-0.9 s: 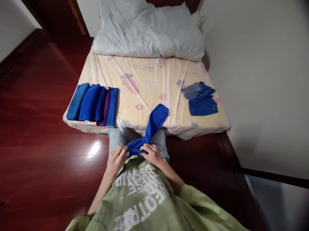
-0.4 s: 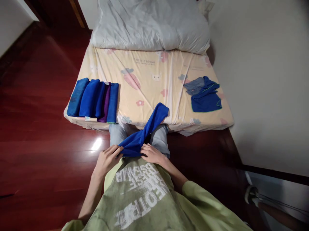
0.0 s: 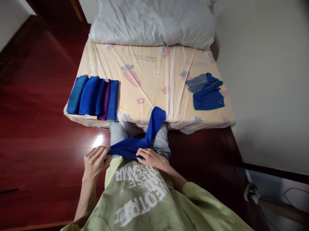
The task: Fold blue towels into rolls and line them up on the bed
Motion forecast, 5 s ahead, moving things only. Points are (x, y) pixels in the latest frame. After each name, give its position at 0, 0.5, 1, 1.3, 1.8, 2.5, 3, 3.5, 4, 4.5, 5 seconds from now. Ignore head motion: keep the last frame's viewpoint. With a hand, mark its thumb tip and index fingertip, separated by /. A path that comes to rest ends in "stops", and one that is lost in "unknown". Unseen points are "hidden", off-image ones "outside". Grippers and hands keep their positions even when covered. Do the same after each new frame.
long royal blue towel: (144, 142) (123, 150) (127, 149) (126, 149) (135, 150) (149, 139) (154, 127) (157, 108) (169, 82) (158, 102) (158, 104)
left hand: (108, 152)/(112, 150) (72, 165)/(64, 160) unknown
right hand: (138, 157)/(136, 156) (145, 151)/(146, 150) (173, 140)/(171, 142) (181, 142)/(181, 144) (194, 146)/(204, 147) (213, 132)/(213, 131) (230, 128)/(229, 127) (227, 97)/(224, 97) (227, 93)/(225, 92) (197, 115)/(196, 117) (201, 116)/(200, 118)

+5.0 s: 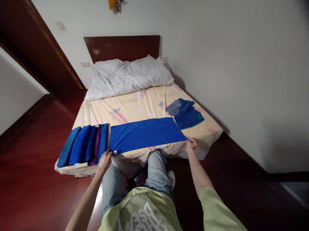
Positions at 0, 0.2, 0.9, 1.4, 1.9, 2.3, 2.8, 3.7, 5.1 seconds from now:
left hand: (110, 155)/(113, 154) (116, 157)/(121, 151) (140, 150)/(143, 148) (138, 150)/(141, 146) (124, 153)/(129, 148) (124, 154)/(129, 150) (124, 139)/(122, 135) (125, 134)/(121, 129) (141, 182)/(143, 182)
right hand: (187, 136)/(187, 137) (173, 141)/(175, 143) (148, 146)/(150, 147) (148, 147)/(150, 149) (148, 147)/(149, 149) (146, 149)/(146, 150) (154, 132)/(155, 128) (166, 119)/(170, 116) (151, 148)/(149, 148)

